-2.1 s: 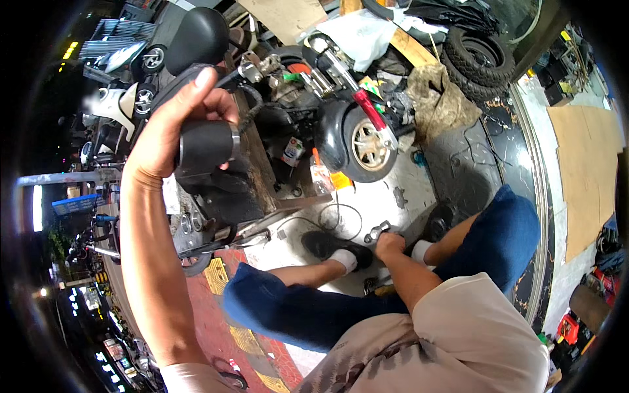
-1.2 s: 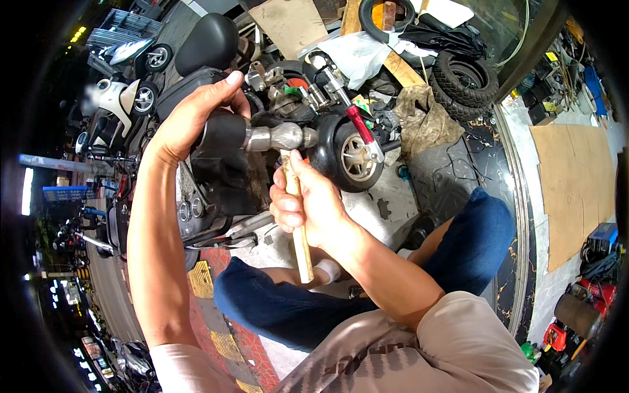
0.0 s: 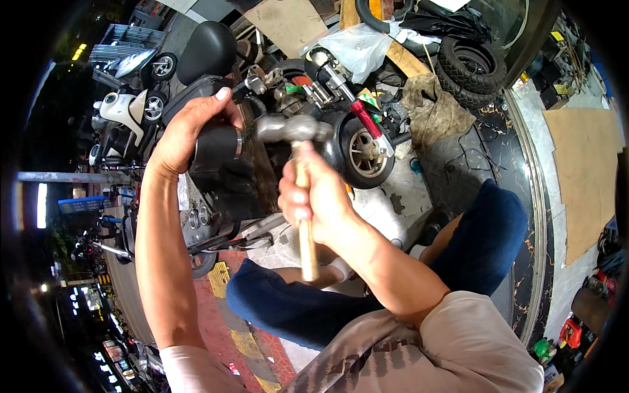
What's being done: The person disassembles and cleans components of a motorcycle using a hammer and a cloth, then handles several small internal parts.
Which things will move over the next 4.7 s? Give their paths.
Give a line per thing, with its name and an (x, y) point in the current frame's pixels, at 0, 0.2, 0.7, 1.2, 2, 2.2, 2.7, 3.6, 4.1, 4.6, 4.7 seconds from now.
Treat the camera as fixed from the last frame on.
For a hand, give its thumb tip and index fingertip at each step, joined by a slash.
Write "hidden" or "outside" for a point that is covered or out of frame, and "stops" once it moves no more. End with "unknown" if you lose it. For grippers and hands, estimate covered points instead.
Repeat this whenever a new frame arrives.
ball-peen hammer with wooden handle: (301, 169) (302, 170) (295, 190) (274, 195) (307, 160) (268, 170) (275, 155) (271, 203) (266, 170) (273, 204) (284, 190)
left hand: (224, 85)/(233, 124) (225, 83)/(234, 123) (223, 88)/(230, 123) (224, 92)/(232, 124) (196, 86)/(218, 84) (195, 83)/(214, 73) (199, 86)/(214, 78) (207, 86)/(228, 83) (207, 89)/(224, 81) stops
right hand: (308, 142)/(291, 176) (310, 144)/(292, 176) (294, 164)/(280, 192) (275, 169)/(266, 205) (310, 141)/(292, 163) (268, 149)/(258, 184) (278, 135)/(272, 182) (271, 181)/(262, 224) (265, 147)/(259, 188) (272, 181)/(268, 222) (283, 166)/(275, 204)

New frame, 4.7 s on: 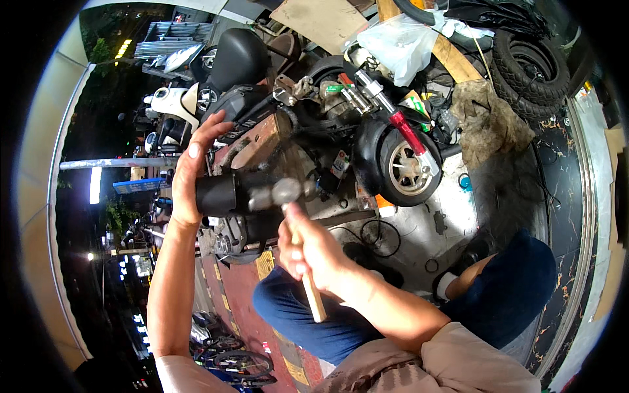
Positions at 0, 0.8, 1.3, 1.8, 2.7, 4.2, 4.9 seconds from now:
ball-peen hammer with wooden handle: (297, 228) (278, 223) (290, 224) (293, 211) (275, 217) (436, 243) (420, 242)
left hand: (195, 147)/(229, 124) (192, 145)/(224, 118) (205, 143)/(242, 139) (191, 140)/(237, 133) (184, 147)/(228, 129) (176, 144)/(213, 135) (223, 117)/(261, 152)
right hand: (297, 204)/(288, 240) (271, 200)/(270, 239) (286, 197)/(285, 238) (293, 184)/(282, 221) (267, 200)/(261, 233) (428, 227)/(430, 244) (408, 232)/(409, 236)

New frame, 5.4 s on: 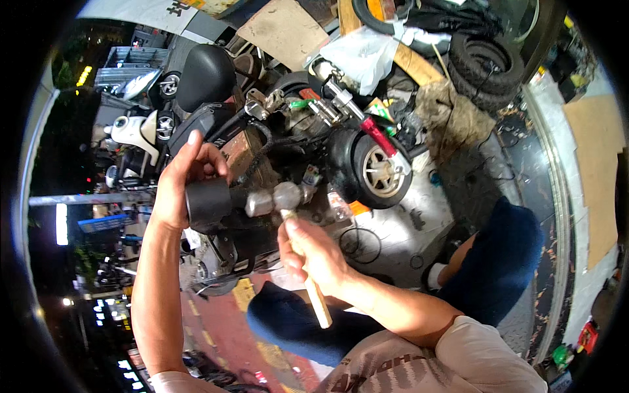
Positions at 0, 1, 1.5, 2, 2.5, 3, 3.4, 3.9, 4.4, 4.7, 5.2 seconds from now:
ball-peen hammer with wooden handle: (295, 234) (294, 217) (265, 219) (277, 212) (277, 260) (404, 261) (410, 271) (397, 286) (403, 272) stops
front fork assembly with wheel and red shocks: (360, 142) (360, 142) (360, 142) (360, 142) (360, 142) (360, 142) (360, 142) (360, 142) (354, 150) (352, 147) (366, 155)
left hand: (192, 129)/(219, 171) (174, 131)/(218, 144) (169, 136)/(215, 142) (162, 139)/(204, 132) (171, 134)/(202, 130) (133, 185)/(159, 195) (153, 256)/(172, 251) (366, 333)/(363, 317) (371, 310)/(366, 295) (371, 285)/(363, 270) (364, 262)/(356, 246)
right hand: (292, 220)/(280, 243) (276, 206)/(274, 231) (257, 209)/(258, 232) (259, 200)/(260, 222) (260, 252)/(267, 265) (405, 256)/(411, 249) (416, 274)/(425, 263) (397, 262)/(408, 262) (366, 126)/(381, 116) (340, 90)/(351, 71) (346, 89)/(361, 80)

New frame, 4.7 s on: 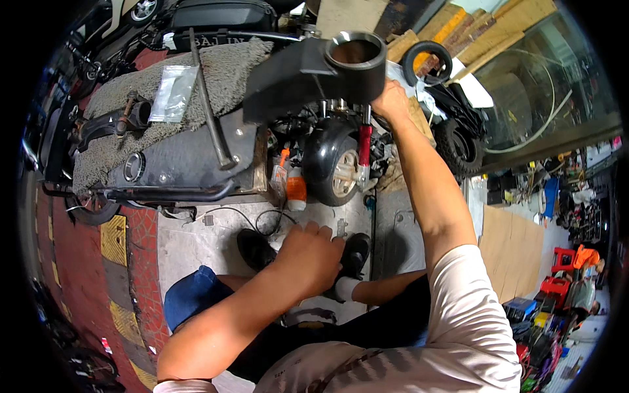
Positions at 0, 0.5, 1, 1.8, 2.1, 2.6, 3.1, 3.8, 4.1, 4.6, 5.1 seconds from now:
front fork assembly with wheel and red shocks: (339, 138) (343, 151) (355, 160) (359, 199) (348, 197) (347, 196) (349, 195) (349, 196) (347, 198) (342, 193) (339, 197)
left hand: (334, 267)/(328, 249) (331, 241)/(325, 224) (340, 166)/(333, 160) (352, 202)/(353, 177) (347, 201)/(341, 180) (346, 200)/(342, 177) (353, 196)/(348, 173) (353, 199)/(348, 178) (352, 200)/(345, 180) (333, 157)/(335, 151) (334, 164)/(338, 153)
right hand: (367, 91)/(382, 86) (368, 94)/(379, 96) (376, 152)/(389, 152) (374, 214)/(386, 214) (365, 218)/(379, 217) (365, 218)/(379, 217) (365, 217)/(379, 215) (365, 218)/(379, 215) (365, 217)/(378, 215) (380, 198)/(387, 200) (379, 202)/(384, 200)

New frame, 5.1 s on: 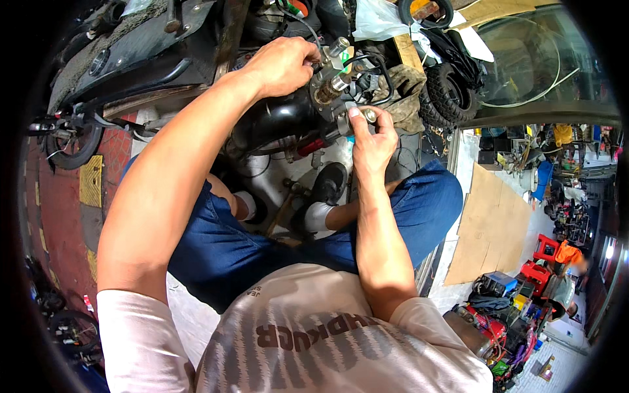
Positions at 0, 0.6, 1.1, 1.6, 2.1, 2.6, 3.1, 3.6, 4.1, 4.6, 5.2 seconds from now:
front fork assembly with wheel and red shocks: (310, 108) (301, 112) (304, 105) (299, 100) (298, 102) (299, 107) (316, 117) (310, 125) (311, 125) (313, 127) (310, 123)
left hand: (304, 67)/(311, 58) (294, 99)/(296, 77) (303, 103)/(299, 78) (303, 99)/(289, 85) (298, 97)/(292, 86) (291, 73)/(292, 85) (333, 98)/(326, 106) (327, 148)/(326, 127) (340, 146)/(326, 125) (345, 141)/(327, 125) (339, 135)/(325, 122)
right hand: (353, 112)/(360, 113) (321, 120)/(335, 113) (312, 123)/(328, 117) (308, 121)/(325, 114) (312, 125)/(325, 117) (372, 63)/(363, 67) (378, 75)/(357, 92) (368, 129)/(354, 126) (383, 135)/(353, 130) (389, 139)/(358, 132) (386, 128)/(354, 126)

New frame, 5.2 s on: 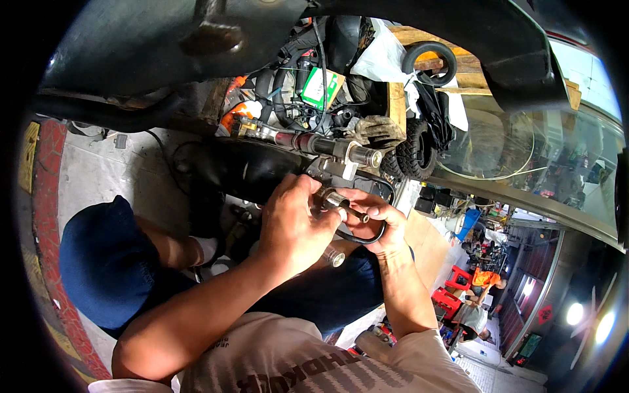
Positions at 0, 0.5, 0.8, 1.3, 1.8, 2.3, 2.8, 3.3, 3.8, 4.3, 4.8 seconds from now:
front fork assembly with wheel and red shocks: (297, 182) (304, 188) (297, 188) (301, 198) (302, 197) (303, 193) (302, 192) (303, 196) (307, 199) (307, 192) (306, 188)
left hand: (330, 210)/(319, 193) (315, 194)/(306, 179) (295, 173)/(291, 170) (291, 184)/(283, 182) (291, 179)/(284, 182) (296, 173)/(284, 178) (296, 170)/(283, 177) (295, 172)/(284, 179) (300, 175)/(290, 178) (304, 166)/(290, 171) (300, 160)/(288, 167)
right hand: (377, 215)/(339, 193) (391, 171)/(324, 183) (333, 185)/(314, 180) (316, 211)/(299, 193) (314, 203)/(300, 194) (311, 195)/(299, 184) (307, 191)/(298, 181) (313, 197)/(301, 185) (314, 196)/(304, 187) (315, 188)/(304, 180) (315, 183)/(303, 174)

